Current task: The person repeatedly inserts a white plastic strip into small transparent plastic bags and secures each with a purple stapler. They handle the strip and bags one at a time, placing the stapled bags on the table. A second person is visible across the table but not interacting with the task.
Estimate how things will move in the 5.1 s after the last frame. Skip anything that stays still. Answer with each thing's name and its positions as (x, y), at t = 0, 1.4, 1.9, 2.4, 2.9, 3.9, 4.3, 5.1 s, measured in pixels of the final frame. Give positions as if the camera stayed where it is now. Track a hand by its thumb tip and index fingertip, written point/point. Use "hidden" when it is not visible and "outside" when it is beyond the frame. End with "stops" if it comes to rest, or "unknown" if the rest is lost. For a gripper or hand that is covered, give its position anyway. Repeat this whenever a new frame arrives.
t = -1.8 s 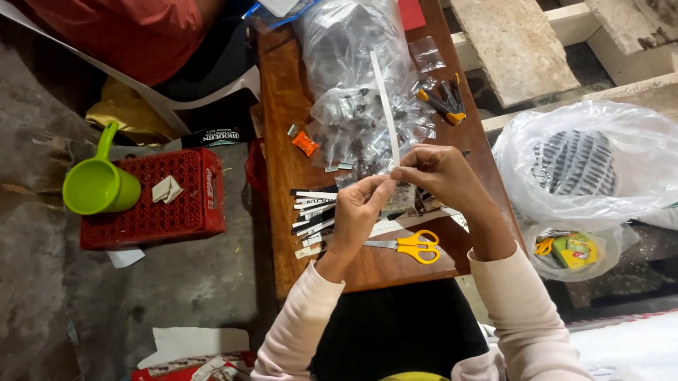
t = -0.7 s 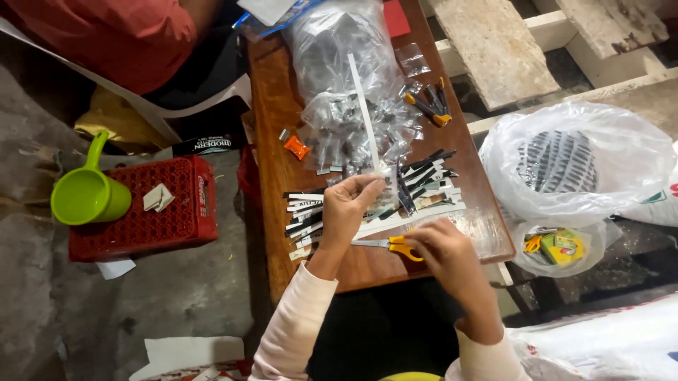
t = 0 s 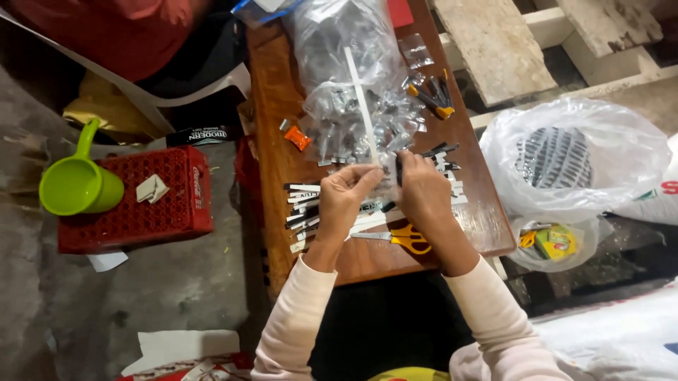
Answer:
white plastic strip: (363, 109) (392, 112) (395, 94) (394, 90) (400, 87) (419, 71) (420, 78) (325, 109)
purple stapler: (400, 171) (422, 167) (421, 168) (419, 167) (421, 169) (435, 183) (439, 190) (427, 178)
small transparent plastic bag: (381, 186) (386, 188) (383, 187) (382, 188) (383, 188) (386, 185) (387, 188) (363, 164)
left hand: (385, 173)/(382, 168) (397, 183)/(399, 178) (395, 183)/(398, 178) (395, 183)/(398, 179) (395, 184)/(398, 182) (397, 186)/(400, 182) (398, 189)/(403, 186) (355, 159)/(354, 157)
right hand: (399, 183)/(402, 154) (399, 201)/(394, 162) (395, 203)/(407, 177) (392, 204)/(407, 177) (392, 205)/(406, 177) (394, 201)/(400, 179) (397, 203)/(406, 185) (415, 194)/(423, 160)

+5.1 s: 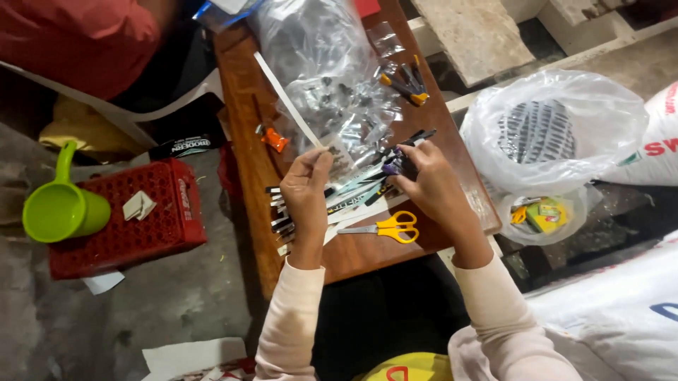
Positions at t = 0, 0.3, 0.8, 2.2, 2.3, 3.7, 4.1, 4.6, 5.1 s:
white plastic strip: (289, 106) (271, 102) (284, 104) (327, 104) (336, 101) (334, 97) (350, 94) (342, 95) (340, 94)
purple stapler: (400, 166) (394, 164) (402, 181) stops
small transparent plastic bag: hidden hidden (368, 122) (349, 176) (353, 175) (361, 175) (363, 176) (356, 180) (357, 179)
left hand: (327, 154)/(326, 152) (313, 151)/(314, 149) (319, 154)/(320, 151) (350, 163)/(349, 155) (355, 166)/(354, 159) (364, 174)/(363, 168) (363, 176)/(365, 166) (356, 168)/(355, 163) (353, 166)/(353, 161)
right hand: (394, 182)/(399, 147) (385, 174)/(397, 136) (386, 116)/(381, 114) (370, 168)/(364, 150) (368, 166)/(368, 156) (358, 147)/(360, 141) (358, 150)/(358, 137) (350, 156)/(349, 140) (351, 159)/(349, 144)

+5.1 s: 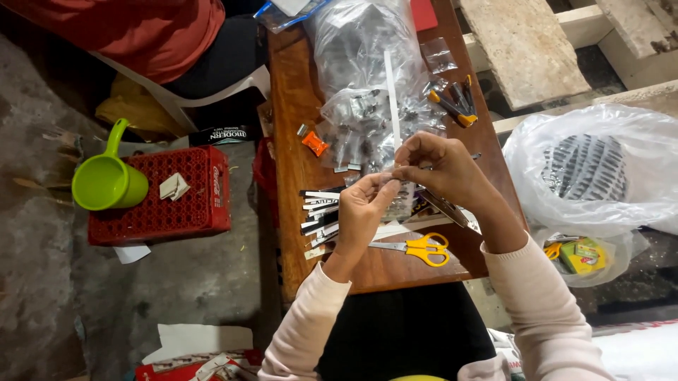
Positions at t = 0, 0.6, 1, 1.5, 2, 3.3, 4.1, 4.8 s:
white plastic strip: (394, 111) (387, 110) (385, 111) (383, 112) (380, 111) (382, 113) (387, 115) (396, 115)
purple stapler: (446, 207) (446, 207) (446, 207) (446, 207) (446, 207) (446, 207) (455, 178) (436, 175)
right hand: (396, 177)/(397, 161) (403, 172)/(410, 172) (402, 171)/(410, 170) (406, 174)/(410, 175) (406, 169)/(409, 172) (410, 169)/(412, 171) (442, 193)/(453, 167) (420, 195)/(417, 163)

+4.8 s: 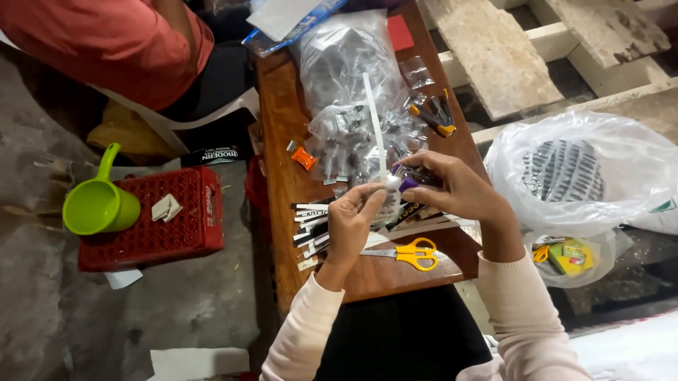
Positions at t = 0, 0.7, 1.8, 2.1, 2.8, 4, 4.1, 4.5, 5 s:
white plastic strip: (376, 127) (391, 101) (415, 94) (422, 98) (308, 115) (274, 125) (275, 124) (298, 119) (374, 125)
purple stapler: (415, 180) (407, 189) (412, 191) (415, 192) (423, 189) (435, 206) stops
small transparent plastic bag: (388, 201) (384, 204) (386, 198) (388, 199) (357, 186) (335, 184) (336, 183) (349, 187) hidden
small transparent plastic bag: hidden hidden hidden hidden hidden hidden hidden (376, 154) (391, 174)
left hand: (389, 193)/(390, 186) (387, 198)/(391, 188) (390, 197)/(396, 189) (392, 199)/(398, 189) (350, 176)/(351, 170) (314, 179)/(314, 170) (317, 178)/(317, 169) (332, 175)/(331, 169) (377, 189)/(377, 185)
right hand: (403, 200)/(398, 170) (388, 208)/(397, 187) (391, 210)/(408, 193) (392, 205)/(401, 192) (412, 206)/(432, 179) (376, 175)/(381, 149) (375, 176)/(379, 148) (382, 155)/(383, 150) (394, 155)/(381, 142)

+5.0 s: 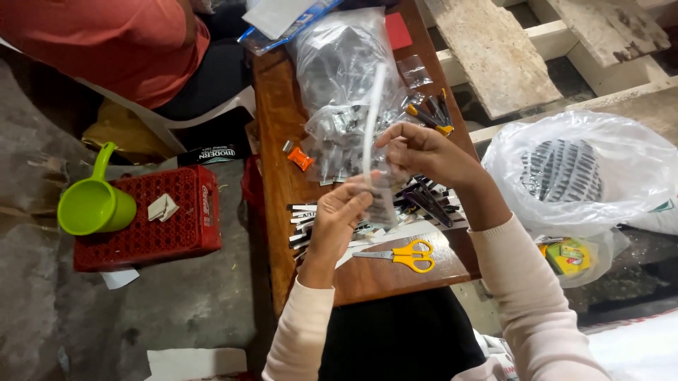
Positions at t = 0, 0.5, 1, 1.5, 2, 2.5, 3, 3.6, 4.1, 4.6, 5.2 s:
white plastic strip: (370, 125) (351, 121) (339, 111) (353, 110) (345, 108) (340, 127) (356, 130) (373, 117) (367, 113) (367, 105) (354, 127)
small transparent plastic bag: (388, 175) (373, 193) (374, 194) (374, 196) (371, 195) (367, 195) (378, 201) (380, 201) (377, 203) (375, 202) (372, 194)
left hand: (372, 191)/(373, 186) (357, 184)/(362, 179) (352, 184)/(354, 179) (368, 189)/(368, 182) (373, 192)/(371, 184) (368, 188)/(365, 181) (380, 195)/(377, 190) (363, 192)/(379, 180) (373, 191)/(373, 186) (374, 188)/(371, 180) (371, 186)/(369, 180)
right hand: (390, 155)/(378, 143) (378, 175)/(367, 156) (373, 166)/(366, 164) (373, 169)/(369, 167) (376, 176)/(371, 169) (396, 151)/(397, 155) (377, 173)/(379, 174) (380, 171)/(383, 173) (377, 174)/(379, 176) (376, 175)/(379, 177) (381, 169)/(382, 169)

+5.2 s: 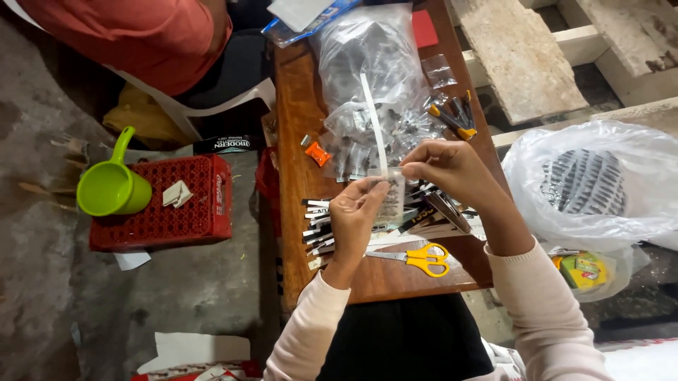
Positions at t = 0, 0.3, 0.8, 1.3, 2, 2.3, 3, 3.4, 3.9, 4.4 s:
white plastic strip: (376, 125) (372, 112) (382, 116) (385, 115) (387, 116) (379, 127) (392, 122) (404, 118) (410, 117) (432, 95)
purple stapler: (449, 212) (449, 212) (449, 212) (449, 212) (449, 212) (449, 212) (464, 193) (441, 192) (436, 198) (430, 200)
small transparent plastic bag: (390, 195) (390, 196) (393, 201) (394, 201) (393, 203) (393, 197) (397, 201) (406, 206) (401, 207) (396, 210)
left hand: (390, 186)/(387, 180) (392, 187)/(388, 179) (395, 189)/(392, 180) (398, 192)/(395, 182) (394, 189)/(392, 183) (390, 187)/(388, 180) (396, 191)/(395, 183) (406, 198)/(404, 191) stops
right hand: (402, 169)/(402, 169) (399, 172)/(402, 173) (391, 176)/(396, 178) (393, 173)/(396, 177) (392, 176)/(394, 176) (436, 197)/(443, 181) (457, 202)/(461, 174) (425, 213)/(424, 169) (414, 219)/(415, 174) (408, 220)/(411, 191)

